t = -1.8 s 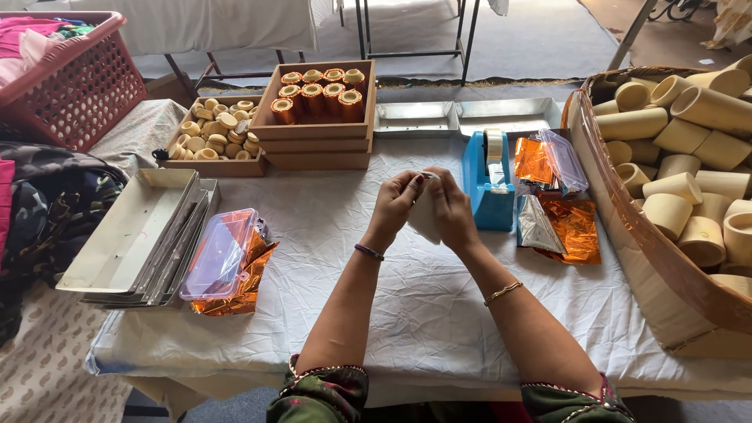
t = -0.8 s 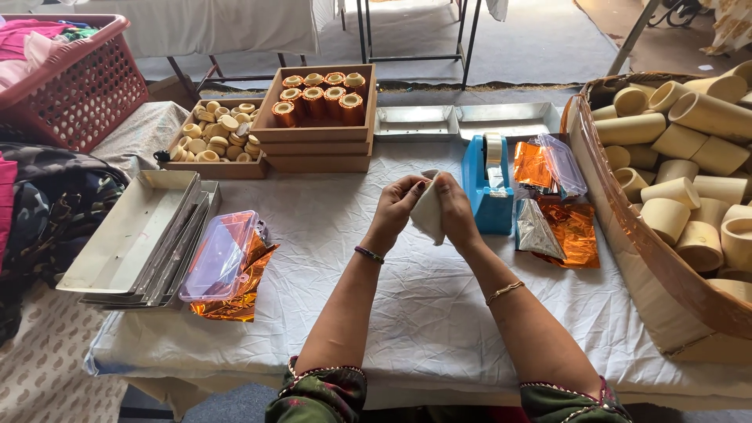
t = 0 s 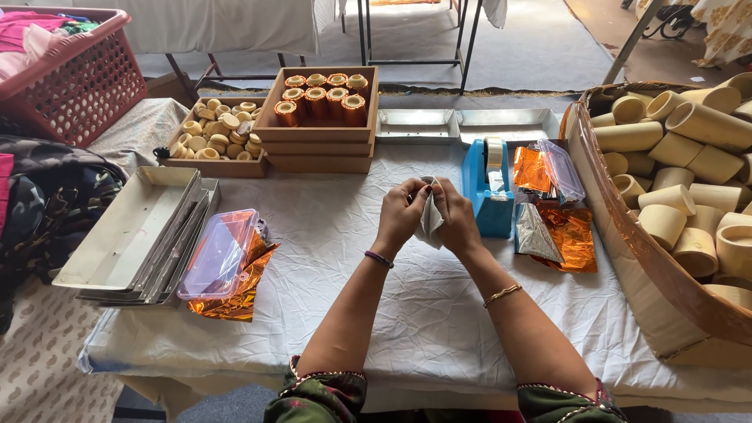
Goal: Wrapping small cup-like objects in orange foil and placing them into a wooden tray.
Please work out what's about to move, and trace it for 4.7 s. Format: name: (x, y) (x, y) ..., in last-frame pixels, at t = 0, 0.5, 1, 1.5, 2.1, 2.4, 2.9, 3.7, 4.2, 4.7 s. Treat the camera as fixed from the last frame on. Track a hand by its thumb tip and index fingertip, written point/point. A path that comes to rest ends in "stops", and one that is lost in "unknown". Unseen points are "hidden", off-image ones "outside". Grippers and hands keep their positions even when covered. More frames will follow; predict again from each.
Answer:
small white folded sheet: (430, 217) (425, 216) (426, 221) (440, 214) (425, 202) (433, 203) (457, 169) (428, 180) stops
left hand: (426, 188)/(429, 192) (424, 186)/(430, 191) (425, 189)/(430, 193) (433, 188)/(437, 195) (406, 173)/(419, 177) (406, 175)/(415, 184) (413, 172)/(417, 182) (420, 180)/(423, 186) (416, 187)/(422, 184) (417, 186)/(424, 184)
right hand: (436, 184)/(427, 181) (432, 186)/(430, 179) (437, 185)/(428, 185) (448, 182)/(433, 190) (439, 187)/(432, 172) (442, 185)/(435, 177) (468, 180)/(467, 169) (410, 212)/(426, 168) stops

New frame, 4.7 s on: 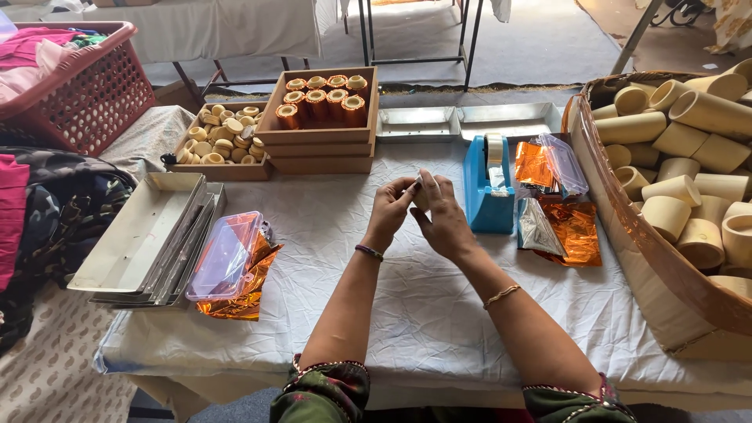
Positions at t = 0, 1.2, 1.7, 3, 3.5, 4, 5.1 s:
small white folded sheet: (425, 181) (425, 208) (423, 215) (427, 213) (426, 208) (434, 180) (427, 171)
right hand: (413, 208)/(423, 168) (426, 187)/(425, 166) (423, 196)/(426, 170) (427, 190)/(430, 163) (425, 193)/(430, 162) (426, 192)/(429, 164) (416, 199)/(431, 162)

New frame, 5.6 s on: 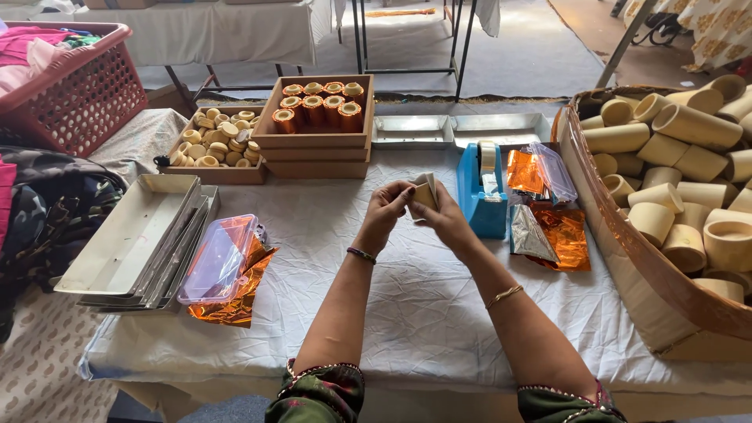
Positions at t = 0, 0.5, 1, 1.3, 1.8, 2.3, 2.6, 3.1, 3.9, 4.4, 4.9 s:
small beige bamboo cup: (423, 197) (423, 202) (425, 199) (425, 196) (405, 193) (414, 201) (413, 196) (423, 198) (414, 198) (424, 196) (422, 198)
small white folded sheet: (429, 184) (429, 185) (431, 184) (431, 189) (429, 197) (431, 196) (438, 199) (443, 200) (429, 207) (445, 197) (445, 198)
left hand: (412, 190)/(418, 193) (412, 191)/(420, 194) (414, 192)/(420, 192) (424, 193)/(426, 188) (390, 182)/(391, 160) (397, 184)/(405, 183) (419, 191)/(408, 181) (416, 187)/(417, 183) (404, 182)/(416, 200) (427, 191)/(425, 187) (423, 195)/(420, 184)
right hand: (414, 203)/(421, 179) (416, 213)/(420, 183) (420, 207)/(420, 183) (436, 188)/(416, 187) (439, 188)/(426, 185) (421, 194)/(425, 192) (424, 192)/(424, 194) (430, 191)/(427, 196) (421, 200)/(429, 197) (437, 191)/(440, 191) (435, 189)/(431, 195)

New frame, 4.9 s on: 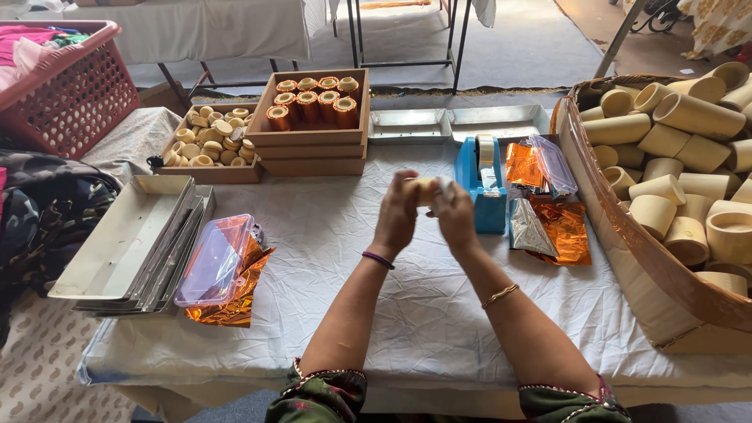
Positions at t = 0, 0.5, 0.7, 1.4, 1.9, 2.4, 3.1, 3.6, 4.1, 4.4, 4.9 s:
small beige bamboo cup: (421, 192) (437, 186) (423, 191) (412, 194) (413, 200) (418, 194) (419, 195) (417, 197) (422, 199) (425, 201) (428, 188)
small white folded sheet: (444, 192) (462, 182) (441, 195) (431, 191) (429, 196) (434, 194) (436, 192) (433, 194) (442, 186) (441, 186) (461, 172)
left hand: (422, 188)/(419, 177) (440, 197)/(433, 174) (417, 184)/(418, 187) (398, 174)/(415, 195) (402, 179)/(418, 188) (405, 178)/(417, 181) (409, 175)/(427, 189) (407, 177)/(425, 183) (437, 190)/(433, 175) (415, 181)/(430, 183) (414, 170)/(429, 171)
right hand: (434, 182)/(430, 188) (454, 171)/(444, 180) (429, 185)/(435, 188) (420, 189)/(426, 189) (426, 192)/(431, 191) (426, 188)/(429, 190) (425, 188)/(431, 190) (430, 191)/(433, 184) (441, 189)/(441, 194) (436, 183)/(432, 185) (462, 170)/(451, 168)

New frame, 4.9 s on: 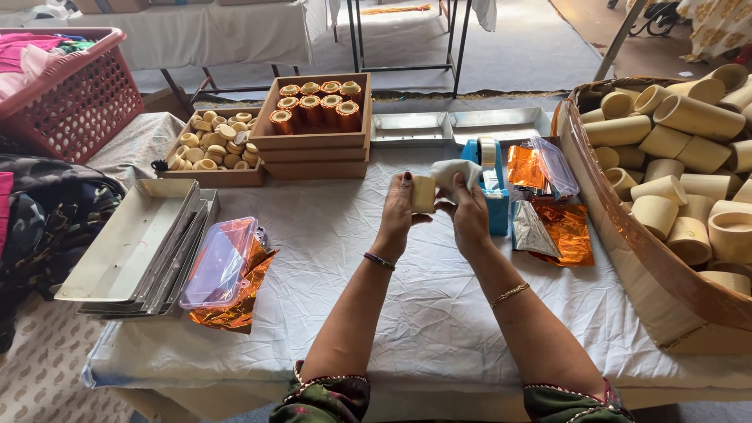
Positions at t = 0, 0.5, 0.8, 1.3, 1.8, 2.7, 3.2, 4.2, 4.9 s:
small white folded sheet: (455, 177) (423, 195) (443, 179) (422, 196) (421, 191) (437, 199) (438, 201) (425, 194) (436, 207)
left hand: (408, 177)/(423, 177) (417, 185)/(416, 193) (431, 189)/(430, 193) (410, 178)/(412, 186) (415, 182)/(414, 188) (423, 189)/(424, 197) (418, 186)/(421, 192) (413, 186)/(416, 192) (420, 189)/(426, 196)
right hand: (456, 175)/(445, 174) (405, 228)/(425, 172) (444, 184)/(431, 178) (413, 208)/(431, 168) (414, 215)/(432, 165) (442, 185)/(432, 182) (444, 185)/(438, 182) (419, 197)/(427, 172) (444, 184)/(423, 198)

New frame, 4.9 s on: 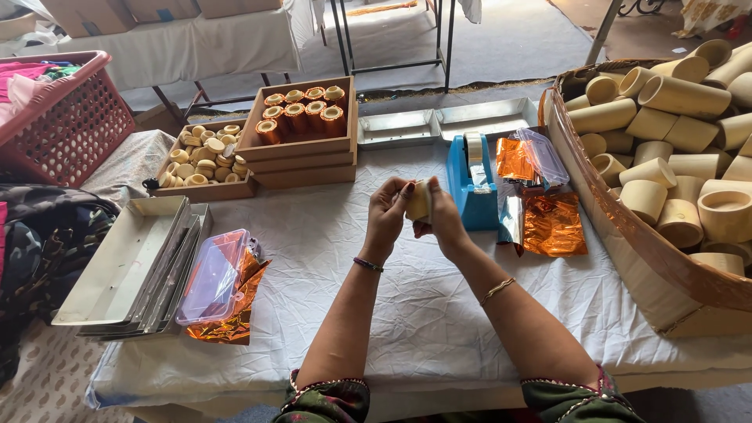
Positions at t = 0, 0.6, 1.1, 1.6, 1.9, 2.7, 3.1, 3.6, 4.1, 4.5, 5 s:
small beige bamboo cup: (417, 201) (431, 196) (432, 199) (429, 200) (428, 204) (427, 211) (426, 210) (405, 190) (399, 192) stops
small white folded sheet: (427, 202) hidden hidden hidden hidden hidden hidden (416, 185) (406, 197) (427, 186) (418, 202)
left hand: (408, 185)/(415, 191) (415, 191)/(424, 188) (418, 193)/(428, 191) (419, 196)/(426, 193) (417, 194)/(423, 193) (426, 201)/(430, 195) (426, 202)/(429, 193) (389, 178)/(401, 181) (389, 177)/(399, 180) (399, 184)/(394, 176) (400, 179)/(402, 180)
right hand: (432, 178)/(413, 193) (445, 173)/(423, 187) (443, 171)/(425, 190) (438, 173)/(420, 194) (437, 174)/(419, 198) (427, 180)/(425, 194) (431, 178)/(422, 195) (416, 194)/(411, 168) (409, 200)/(406, 173) (424, 182)/(421, 170) (417, 189)/(411, 197)

